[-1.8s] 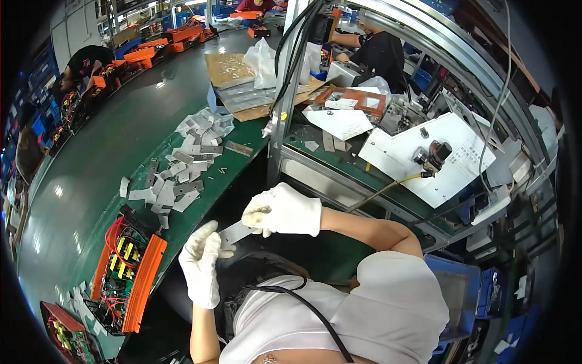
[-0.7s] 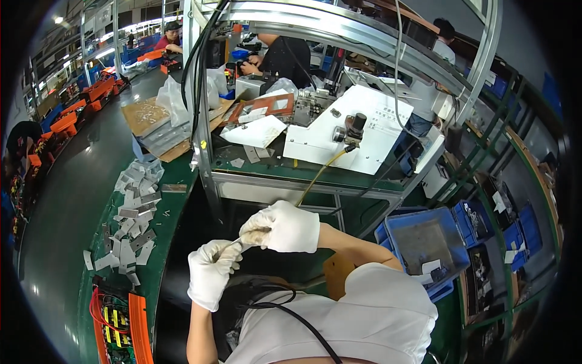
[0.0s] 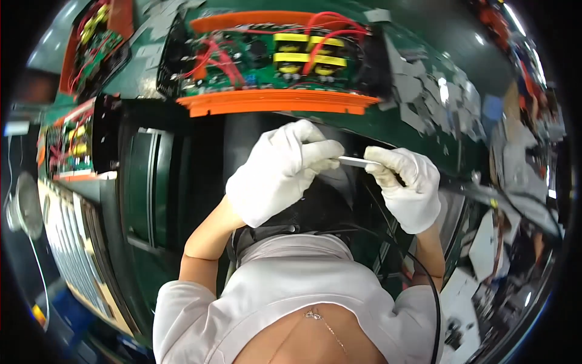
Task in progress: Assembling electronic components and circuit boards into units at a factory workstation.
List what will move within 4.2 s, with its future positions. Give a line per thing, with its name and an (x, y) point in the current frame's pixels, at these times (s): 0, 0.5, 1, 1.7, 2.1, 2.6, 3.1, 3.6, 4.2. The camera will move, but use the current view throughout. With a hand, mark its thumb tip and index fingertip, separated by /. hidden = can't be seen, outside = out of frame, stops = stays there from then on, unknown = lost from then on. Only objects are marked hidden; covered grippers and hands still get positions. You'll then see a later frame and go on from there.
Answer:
metal plate with gray insulating pad: (355, 162) (317, 90) (319, 94) (341, 131) (360, 168) (316, 128) (262, 85) (239, 70) (294, 93)
left hand: (327, 168)/(340, 152) (275, 94)/(287, 79) (276, 96)/(282, 84) (316, 117)/(330, 84) (327, 122)/(365, 111) (322, 122)/(307, 105) (242, 104)/(224, 99) (223, 95)/(211, 92) (269, 114)/(251, 114)
right hand: (367, 165)/(371, 154) (340, 104)/(334, 80) (344, 107)/(336, 82) (362, 99)/(354, 102) (374, 106)/(361, 111) (332, 176)/(343, 89) (265, 91)/(250, 65) (275, 78)/(231, 50) (330, 115)/(313, 78)

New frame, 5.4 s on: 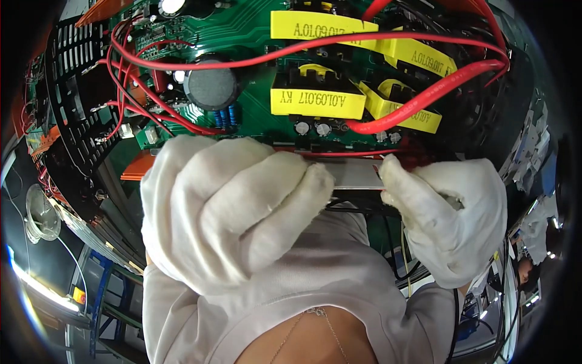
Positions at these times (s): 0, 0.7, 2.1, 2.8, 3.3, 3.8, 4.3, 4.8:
metal plate with gray insulating pad: (353, 174) (321, 170) (373, 161) (349, 164) (331, 166) (345, 178) (335, 181) (327, 182)
left hand: (289, 193)/(318, 178) (237, 183)/(210, 134) (356, 173)/(370, 146) (349, 223)/(356, 218) (270, 186)/(275, 157) (270, 188)/(282, 167) (274, 196)/(275, 170) (264, 198)/(257, 173)
right hand: (398, 201)/(375, 174) (380, 198)/(345, 162) (414, 177)/(389, 148) (408, 178)/(381, 158) (400, 185)/(373, 165) (406, 214)/(381, 177) (401, 212)/(388, 169) (396, 220)/(392, 165)

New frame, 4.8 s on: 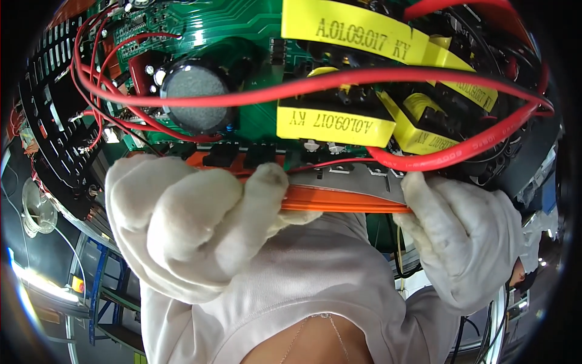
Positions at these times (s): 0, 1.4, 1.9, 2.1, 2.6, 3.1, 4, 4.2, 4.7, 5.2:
metal plate with gray insulating pad: (344, 180) (394, 170) (372, 176) (344, 183) (310, 166) (341, 168) hidden hidden hidden hidden
left hand: (274, 193)/(271, 170) (317, 237)/(339, 170) (268, 171)/(308, 153) (248, 181)/(253, 163) (236, 201)/(217, 160) (277, 205)/(259, 163) (345, 135)/(318, 97) (354, 112)/(324, 70) (332, 61)/(287, 31) (308, 57)/(269, 17)
right hand: (405, 220)/(412, 169) (443, 188)/(452, 168) (424, 206)/(425, 185) (410, 222)/(406, 184) (392, 211)/(383, 161) (395, 210)/(398, 169) (410, 141)/(426, 117) (409, 130)/(431, 106) (394, 99)/(413, 94) (383, 148)/(402, 131)

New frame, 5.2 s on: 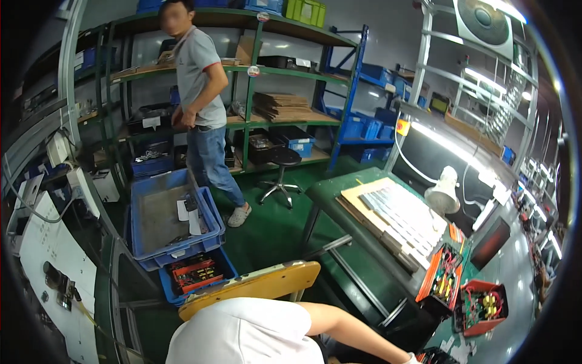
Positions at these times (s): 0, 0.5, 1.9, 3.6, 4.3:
left hand: outside (382, 358)/(406, 347) outside/(414, 356) outside/(406, 353) outside

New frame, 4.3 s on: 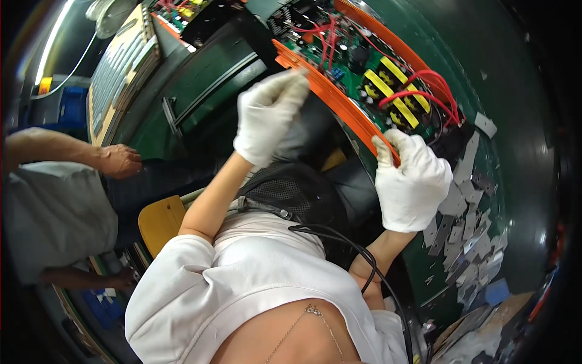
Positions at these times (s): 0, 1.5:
left hand: (308, 88)/(308, 76) (358, 102)/(328, 49)
right hand: (381, 141)/(394, 139) (382, 107)/(395, 104)

